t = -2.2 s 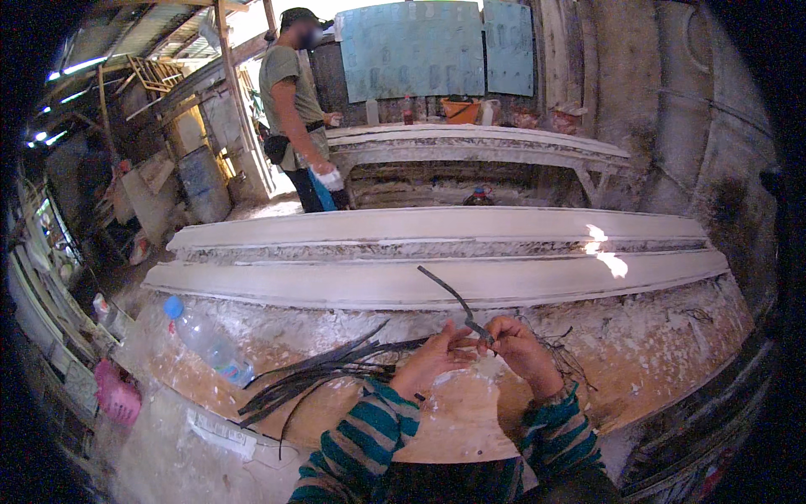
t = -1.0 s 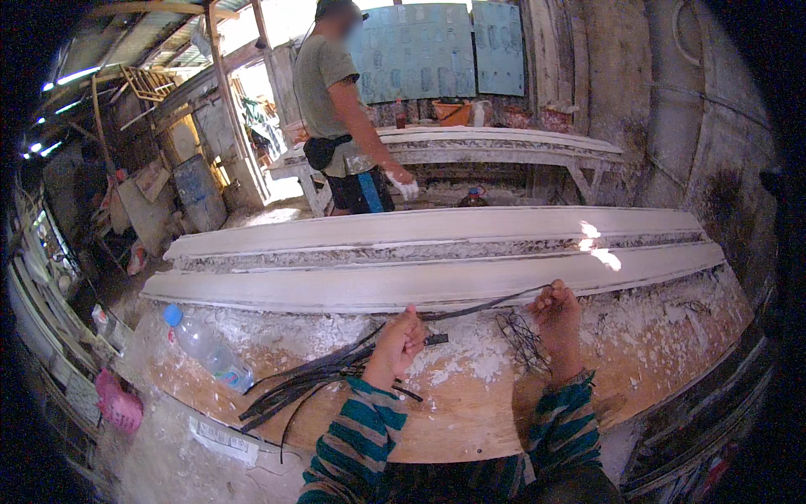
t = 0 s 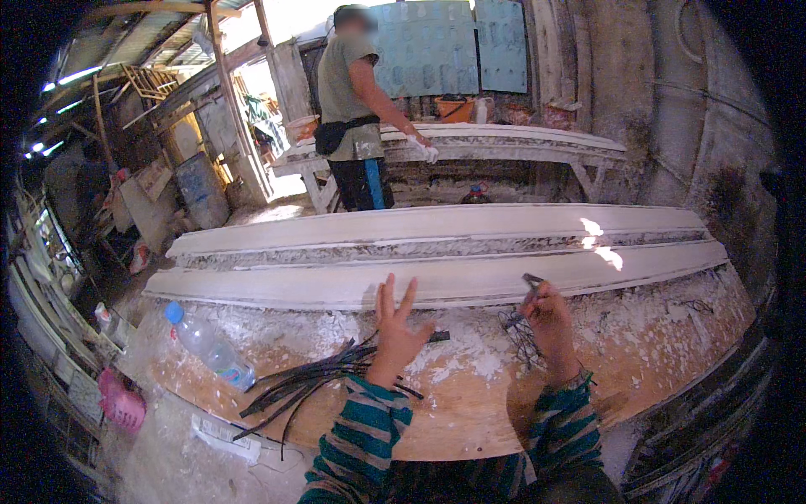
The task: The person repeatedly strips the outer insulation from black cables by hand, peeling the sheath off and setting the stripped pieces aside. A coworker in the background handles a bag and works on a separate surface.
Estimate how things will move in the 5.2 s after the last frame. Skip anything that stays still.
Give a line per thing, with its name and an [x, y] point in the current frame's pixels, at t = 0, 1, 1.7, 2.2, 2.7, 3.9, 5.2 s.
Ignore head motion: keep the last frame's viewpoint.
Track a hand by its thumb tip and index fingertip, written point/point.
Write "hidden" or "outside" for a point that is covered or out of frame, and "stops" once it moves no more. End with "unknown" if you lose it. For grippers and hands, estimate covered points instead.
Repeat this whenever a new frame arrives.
thin black cable strip: [533, 285] [482, 301] [490, 295] [469, 293] [452, 299] [440, 311] [425, 303]
left hand: [431, 319]/[414, 281] [425, 317]/[420, 307] [422, 320]/[422, 318] [455, 334]/[457, 333] [455, 331]/[455, 333] [448, 326]/[451, 328] [455, 329]/[456, 333]
right hand: [540, 302]/[539, 300] [539, 296]/[536, 300] [572, 281]/[566, 278] [474, 328]/[472, 329] [465, 336]/[464, 333] [465, 336]/[467, 331] [469, 331]/[470, 328]

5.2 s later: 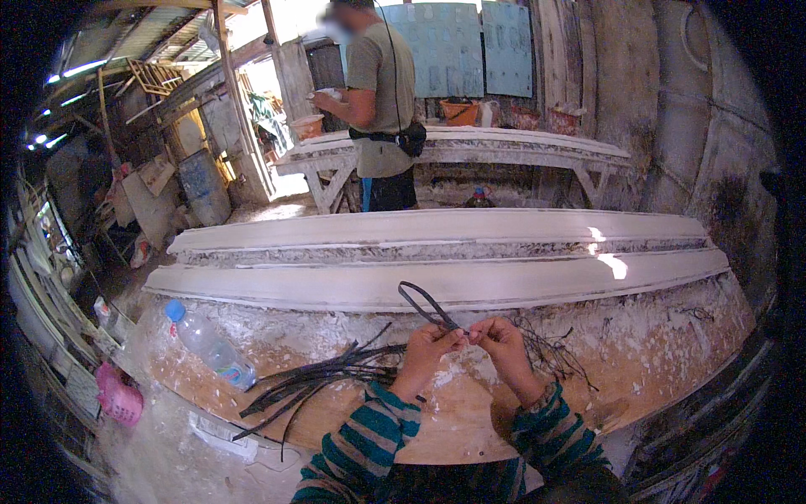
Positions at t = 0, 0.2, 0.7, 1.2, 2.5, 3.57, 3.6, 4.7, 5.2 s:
thin black cable strip: [429, 306] [430, 306] [450, 299] [472, 309] [495, 307] [483, 309] [482, 307] [464, 332] [466, 337]
right hand: [474, 334]/[474, 331] [468, 339]/[470, 336] [467, 342]/[465, 347] [476, 332]/[474, 335] [474, 343]/[473, 339] [473, 337]/[475, 331] [472, 339]/[474, 332] [469, 346]/[474, 341] [472, 338]/[470, 342]

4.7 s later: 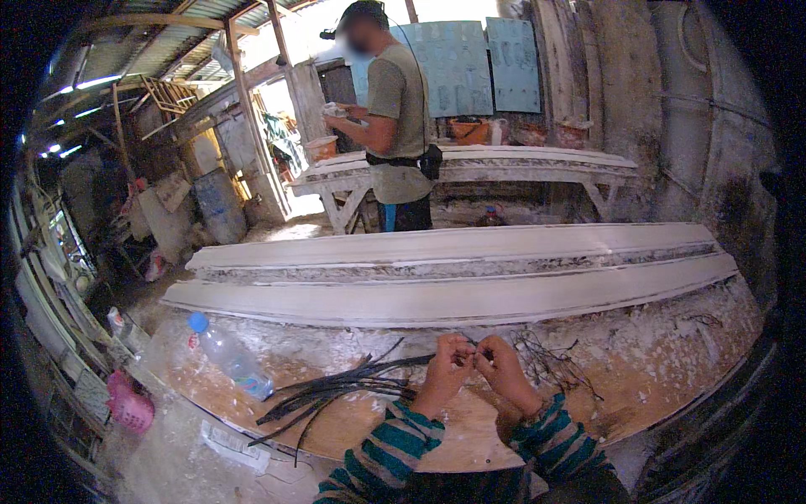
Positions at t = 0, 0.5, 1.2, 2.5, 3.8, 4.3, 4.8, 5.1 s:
thin black cable strip: [472, 345] [474, 351] [470, 344] [472, 335] [483, 347] [495, 345] [481, 346] [474, 346]
left hand: [472, 357]/[462, 342] [472, 356]/[460, 343] [467, 350]/[467, 345] [470, 353]/[470, 353] [470, 350]/[470, 351] [472, 352]/[471, 351] [464, 347]/[461, 345] [455, 342]/[447, 347]
right hand: [477, 359]/[481, 354] [480, 351]/[478, 355] [478, 350]/[474, 349] [481, 355]/[472, 346] [514, 327]/[504, 320] [479, 353]/[480, 344] [508, 331]/[507, 322] [510, 345]/[502, 327]

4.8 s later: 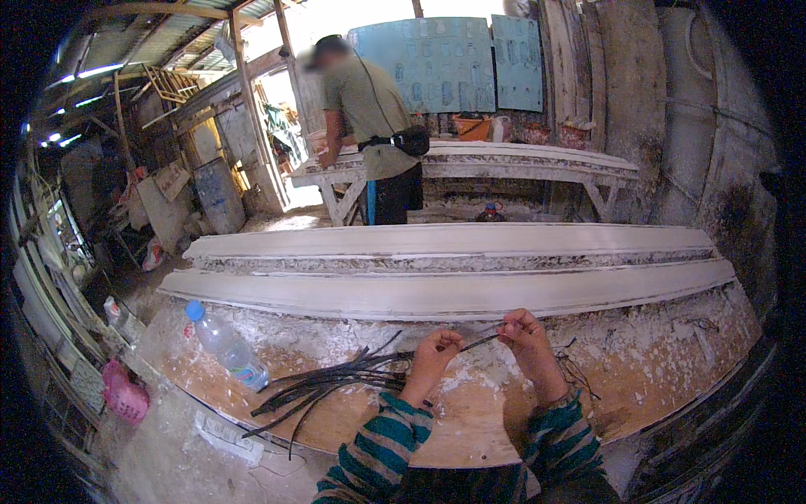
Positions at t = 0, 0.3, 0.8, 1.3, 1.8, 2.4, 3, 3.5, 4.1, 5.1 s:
thin black cable strip: [480, 341] [472, 341] [471, 351] [496, 352] [448, 339] [469, 344] [491, 343] [437, 356] [458, 345] [447, 340]
left hand: [462, 342]/[459, 340] [453, 336]/[445, 341] [457, 338]/[448, 344] [487, 376]/[478, 375] [428, 326]/[427, 329] [461, 344]/[456, 346] [473, 357]/[467, 360] [428, 327]/[423, 332] [450, 343]/[447, 342] [429, 329]/[425, 334]
right hand: [507, 327]/[506, 318] [510, 341]/[501, 322] [486, 349]/[487, 335] [509, 330]/[511, 314] [476, 362]/[476, 352] [481, 357]/[487, 356] [511, 328]/[511, 318] [457, 393]/[453, 386] [466, 371]/[470, 368] [476, 364]/[474, 357]

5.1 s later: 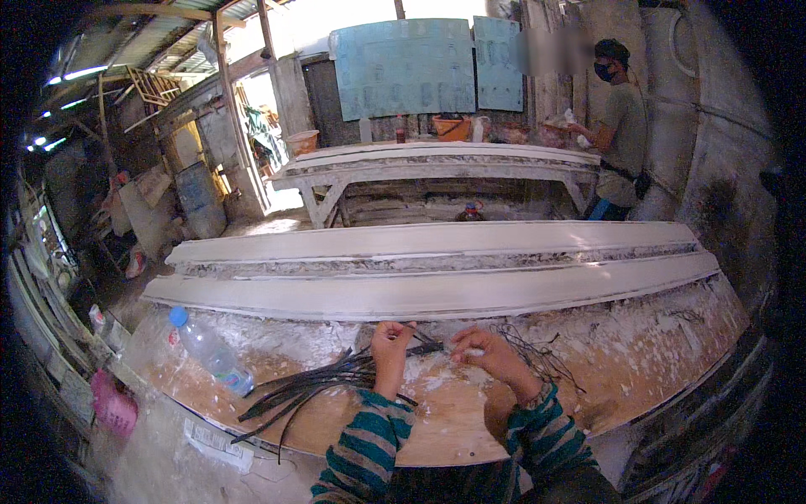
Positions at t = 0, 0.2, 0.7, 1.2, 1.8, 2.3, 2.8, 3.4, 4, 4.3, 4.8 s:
thin black cable strip: [429, 339] [423, 366] [445, 346] [479, 349] [424, 350] [446, 345] [478, 352] [434, 340] [451, 343] [481, 348] [475, 341]
left hand: [411, 328]/[407, 334] [411, 331]/[409, 335] [438, 340]/[433, 342] [471, 376]/[463, 376] [414, 329]/[411, 334] [442, 343]/[440, 343] [478, 385]/[469, 385] [418, 328]/[417, 330] [451, 349]/[446, 351] [474, 365]/[468, 371] [458, 354]/[457, 355]
right hand: [459, 362]/[457, 355] [442, 393]/[435, 386] [454, 367]/[458, 364] [483, 328]/[483, 325] [445, 380]/[442, 373] [454, 360]/[464, 358] [475, 331]/[474, 326] [459, 359]/[459, 355] [461, 355]/[467, 353] [487, 329]/[495, 332] [486, 326]/[488, 323]

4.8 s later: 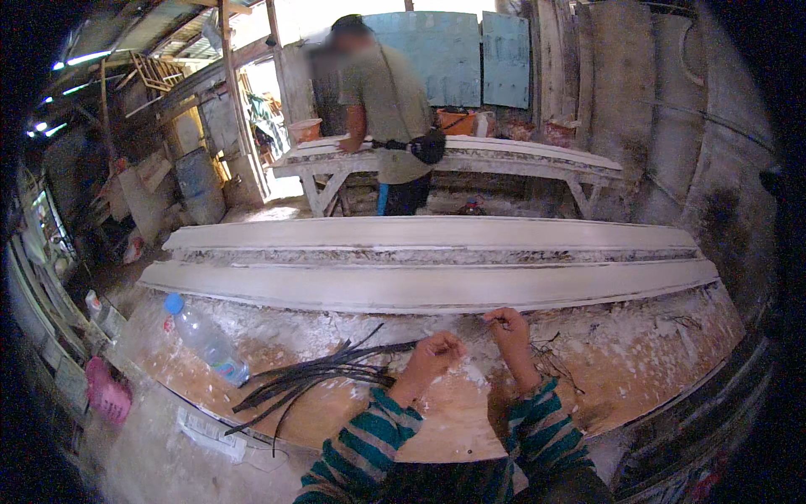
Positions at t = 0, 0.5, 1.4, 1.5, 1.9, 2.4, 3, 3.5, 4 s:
thin black cable strip: [476, 336] [430, 346] [487, 341] [479, 338] [442, 329] [448, 337] [484, 345] [430, 334] [417, 347]
left hand: [459, 349]/[458, 350] [417, 322]/[413, 323] [480, 368]/[477, 369] [471, 357]/[470, 357] [422, 325]/[421, 324] [432, 328]/[430, 330] [478, 370]/[478, 370] [404, 316]/[406, 319] [399, 312]/[398, 315]
right hand: [487, 321]/[489, 318] [447, 377]/[444, 371] [488, 324]/[493, 319] [488, 322]/[491, 317] [468, 345]/[468, 345] [466, 345]/[470, 344] [487, 325]/[490, 321] [457, 352]/[462, 351] [435, 367]/[443, 369]

